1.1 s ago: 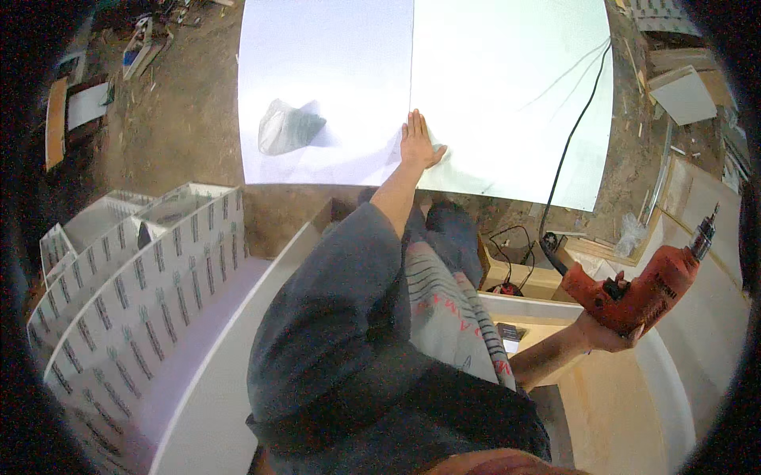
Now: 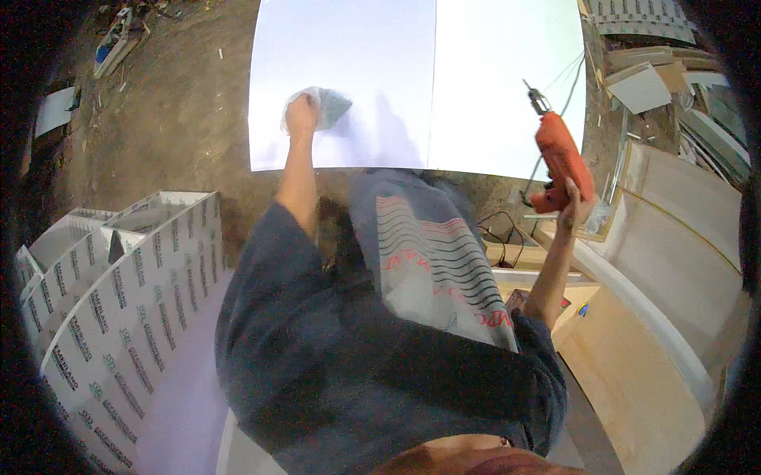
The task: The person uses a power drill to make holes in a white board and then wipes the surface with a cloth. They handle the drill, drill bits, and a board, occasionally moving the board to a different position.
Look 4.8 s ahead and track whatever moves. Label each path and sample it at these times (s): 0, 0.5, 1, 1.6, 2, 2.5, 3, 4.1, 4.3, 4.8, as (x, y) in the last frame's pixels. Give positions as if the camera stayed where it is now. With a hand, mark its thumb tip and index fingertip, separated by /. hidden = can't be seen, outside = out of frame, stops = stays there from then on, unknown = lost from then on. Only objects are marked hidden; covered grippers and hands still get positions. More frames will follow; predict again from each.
orange corded power drill: (561, 157) (534, 124) (541, 132) (533, 132) (536, 134) (529, 125) (525, 144) (529, 117) stops
clear plastic bag of screws: (319, 109) (333, 103) stops
pale lavender glossy board: (345, 65) (345, 65) (370, 85) (370, 98) (369, 86) (380, 69) (376, 32) (363, 11) (363, 30) (357, 36)
left hand: (311, 97)/(308, 100) (275, 182)/(278, 189) (262, 155)/(262, 167) (262, 157)/(253, 169) (258, 159)/(255, 170) (309, 164)/(311, 166) (355, 149)/(338, 163) (253, 155)/(248, 166) (258, 159)/(257, 169) (246, 155)/(239, 164)
right hand: (568, 181)/(577, 169) (541, 132)/(526, 125) (551, 150)/(539, 141) (549, 149)/(538, 144) (550, 154)/(537, 150) (541, 141)/(528, 140) (530, 144)/(522, 154) (425, 169)/(422, 173) (437, 165)/(430, 172) (423, 165)/(421, 172)

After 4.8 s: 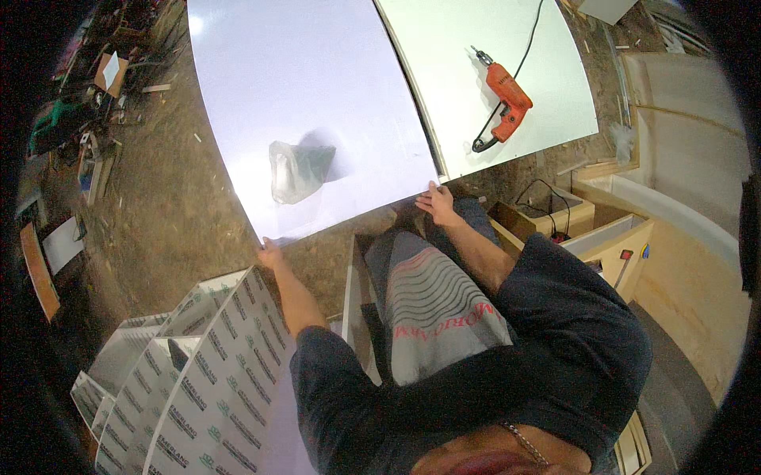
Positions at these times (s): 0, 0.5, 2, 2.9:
orange corded power drill: (508, 91) (508, 91) (524, 87) hidden
pale lavender glossy board: (307, 89) (315, 99) (314, 65) (314, 65)
left hand: (265, 236)/(262, 246) (274, 229)/(264, 236) (313, 172)/(310, 171) (295, 178)/(288, 175)
right hand: (430, 181)/(431, 187) (455, 184)/(456, 189) (515, 103)/(507, 104) (717, 210)/(726, 217)

